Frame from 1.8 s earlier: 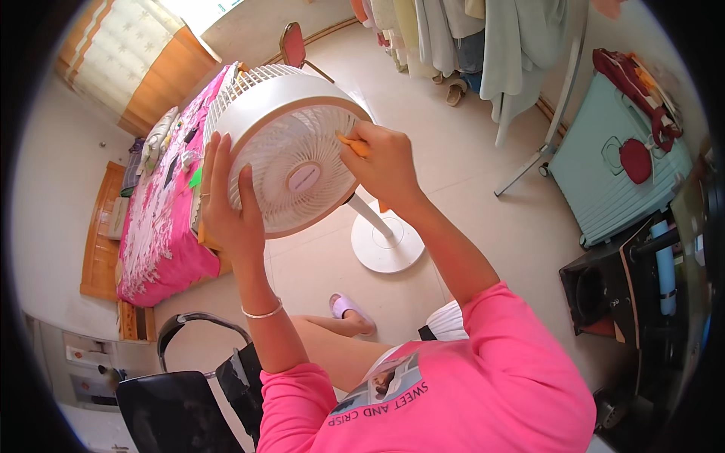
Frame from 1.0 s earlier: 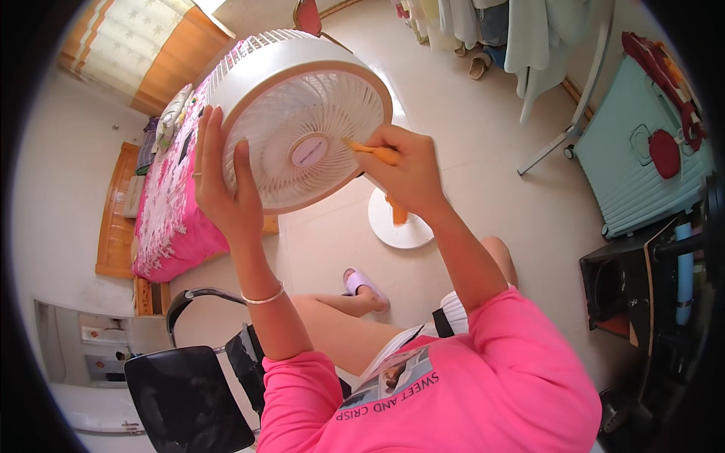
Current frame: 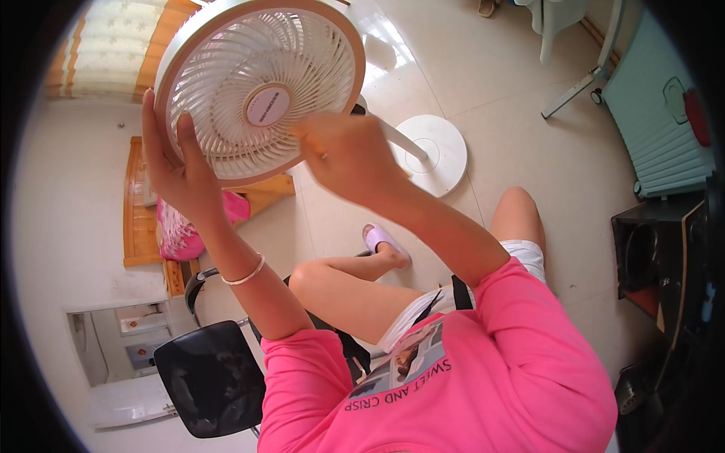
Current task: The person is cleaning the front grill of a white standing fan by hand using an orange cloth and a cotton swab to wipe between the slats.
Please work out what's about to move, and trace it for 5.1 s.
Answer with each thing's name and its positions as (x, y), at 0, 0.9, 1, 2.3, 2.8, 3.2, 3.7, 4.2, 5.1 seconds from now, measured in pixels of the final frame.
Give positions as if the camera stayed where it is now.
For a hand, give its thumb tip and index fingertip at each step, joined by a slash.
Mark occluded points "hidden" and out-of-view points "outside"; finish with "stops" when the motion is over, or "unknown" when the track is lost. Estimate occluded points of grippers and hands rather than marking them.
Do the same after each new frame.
orange cloth with cotton swab: (308, 138) (344, 86) (350, 79) (370, 100) (384, 107) (372, 103) (346, 98) (339, 123) (337, 117)
white standing fan: (258, 88) (253, 87) (251, 86) (243, 75) (243, 78) (247, 79) (248, 77) (254, 80) (253, 81)
left hand: (183, 114)/(150, 96) (196, 108)/(164, 82) (197, 106)/(166, 80) (202, 105)/(170, 77) (195, 108)/(166, 83) (197, 109)/(168, 84) (199, 108)/(167, 82) (195, 121)/(161, 96) unknown
right hand: (309, 128)/(312, 128) (330, 87)/(329, 87) (334, 83)/(334, 84) (350, 101)/(350, 100) (372, 105)/(372, 100) (359, 101)/(359, 94) (346, 102)/(343, 96) (335, 126)/(327, 118) (322, 116)/(320, 113)

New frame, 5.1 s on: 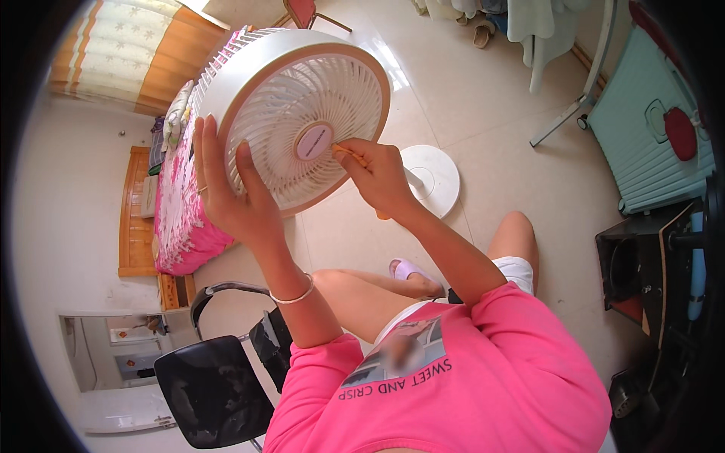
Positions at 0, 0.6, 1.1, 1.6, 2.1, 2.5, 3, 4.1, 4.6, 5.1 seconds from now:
orange cloth with cotton swab: (352, 155) (380, 148) (371, 144) (368, 149) (361, 142) (354, 144) (349, 148) (349, 150) (368, 129) (352, 129)
right hand: (340, 154)/(337, 150) (369, 149)/(367, 144) (359, 145)/(356, 143) (359, 156)/(354, 151) (357, 145)/(365, 142) (351, 144)/(360, 137) (345, 145)/(351, 138) (336, 149)/(340, 142) (353, 131)/(362, 125) (343, 133)/(354, 128)

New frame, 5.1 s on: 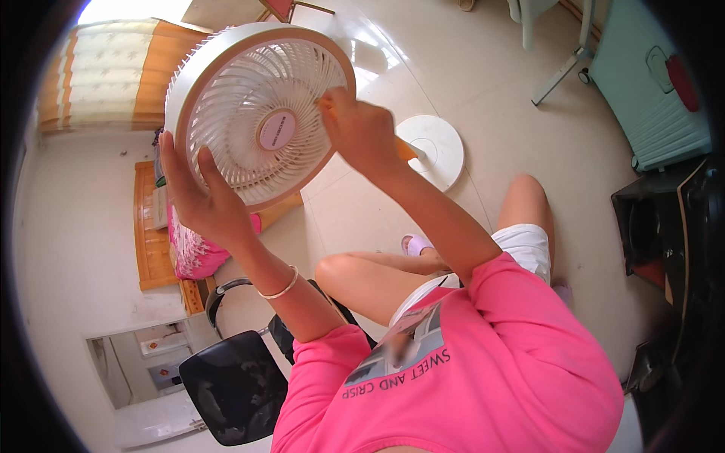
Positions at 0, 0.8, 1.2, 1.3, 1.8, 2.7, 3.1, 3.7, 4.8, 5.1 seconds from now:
orange cloth with cotton swab: (328, 106) (332, 115) (333, 100) (327, 101) (335, 114) (345, 107) (337, 123) (314, 103) (299, 94) (319, 90)
white standing fan: (263, 116) (263, 112) (262, 114) (262, 112) (259, 113) (259, 112) (256, 112) (248, 115) (213, 124) (207, 131)
left hand: (201, 148)/(168, 135) (204, 145)/(171, 131) (206, 146)/(174, 132) (207, 145)/(174, 130) (206, 146)/(175, 131) (209, 142)/(178, 125) (207, 142)/(175, 124) (207, 142)/(177, 122) (218, 125)/(186, 105) (221, 130)/(188, 110)
right hand: (320, 112)/(330, 105) (321, 118)/(329, 112) (325, 103)/(332, 96) (322, 109)/(329, 101) (324, 111)/(329, 102) (333, 106)/(340, 99) (321, 118)/(328, 109) (303, 103)/(304, 97) (296, 95)/(294, 90) (298, 95)/(306, 85)

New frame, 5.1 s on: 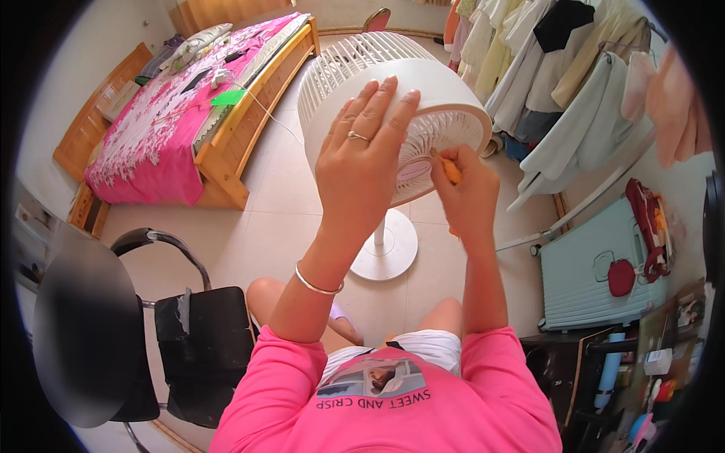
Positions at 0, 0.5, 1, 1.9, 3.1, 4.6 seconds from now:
orange cloth with cotton swab: (451, 170) (451, 175) (446, 161) (458, 174) (434, 160) (444, 165)
white standing fan: (394, 118) (382, 116) (380, 115) (376, 112) hidden (402, 121)
right hand: (436, 158)/(443, 157) (436, 162)/(445, 158) (432, 145)/(442, 142) (443, 154)/(453, 153) (423, 147)/(430, 141) (428, 151)/(435, 151)

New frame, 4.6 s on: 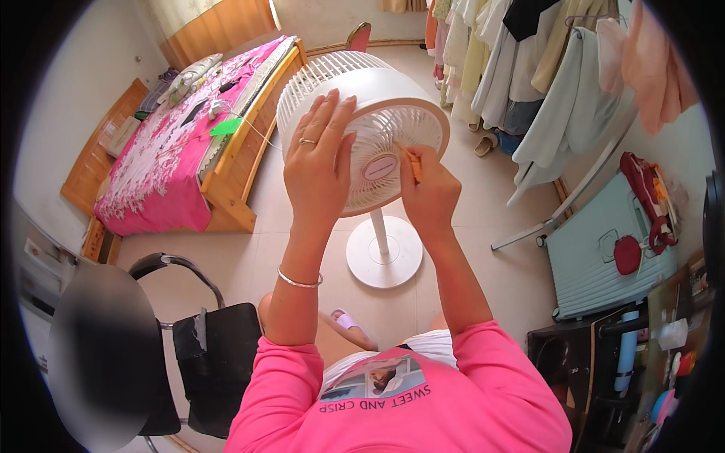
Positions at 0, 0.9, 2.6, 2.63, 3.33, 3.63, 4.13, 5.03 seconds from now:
orange cloth with cotton swab: (415, 166) (395, 169) (402, 172) (403, 168) (407, 167) (415, 163) (412, 158) (440, 134)
right hand: (398, 156)/(404, 155) (387, 157)/(395, 159) (395, 162)/(406, 160) (396, 158)/(407, 158) (395, 155)/(407, 154) (401, 148)/(414, 147) (404, 151)/(416, 151) (428, 124)/(439, 125)

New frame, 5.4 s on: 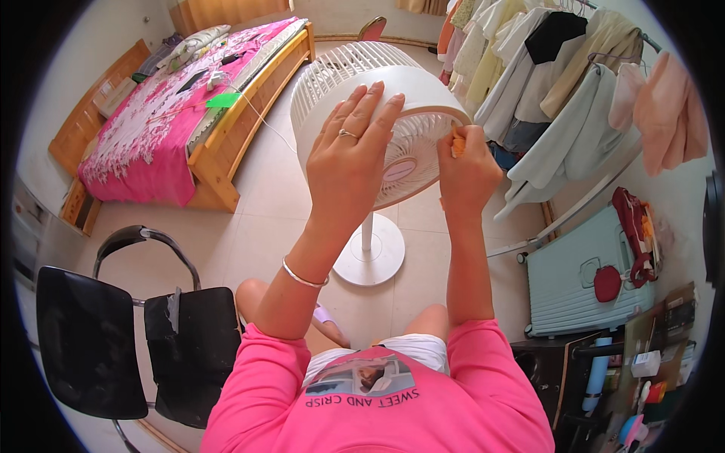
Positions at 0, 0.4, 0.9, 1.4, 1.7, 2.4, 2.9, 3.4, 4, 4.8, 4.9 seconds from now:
orange cloth with cotton swab: (458, 145) (463, 156) (425, 189) (419, 168) (421, 176) (437, 234) (378, 197) (420, 236) (386, 216) (417, 248) (422, 235)
white standing fan: (379, 125) (374, 125) (387, 132) (404, 135) (418, 146) (434, 152) (411, 147) (408, 147) (408, 150) (420, 154) (421, 152)
left hand: (380, 129)/(397, 96) (372, 129)/(386, 96) (370, 122)/(382, 91) (386, 120)/(404, 93) (400, 131)/(414, 104) (414, 124)/(425, 95) (386, 110)/(393, 82) (377, 111)/(380, 80) (380, 116)/(381, 82) (396, 125)/(401, 93) (398, 122)/(403, 90)
right hand: (440, 140)/(451, 141) (451, 148)/(461, 147) (411, 186)/(414, 180) (405, 165)/(417, 159) (403, 171)/(414, 167) (385, 195)/(395, 194) (375, 199)/(385, 190) (375, 197)/(382, 194) (382, 212)/(389, 208) (384, 201)/(390, 199) (383, 194)/(392, 194)

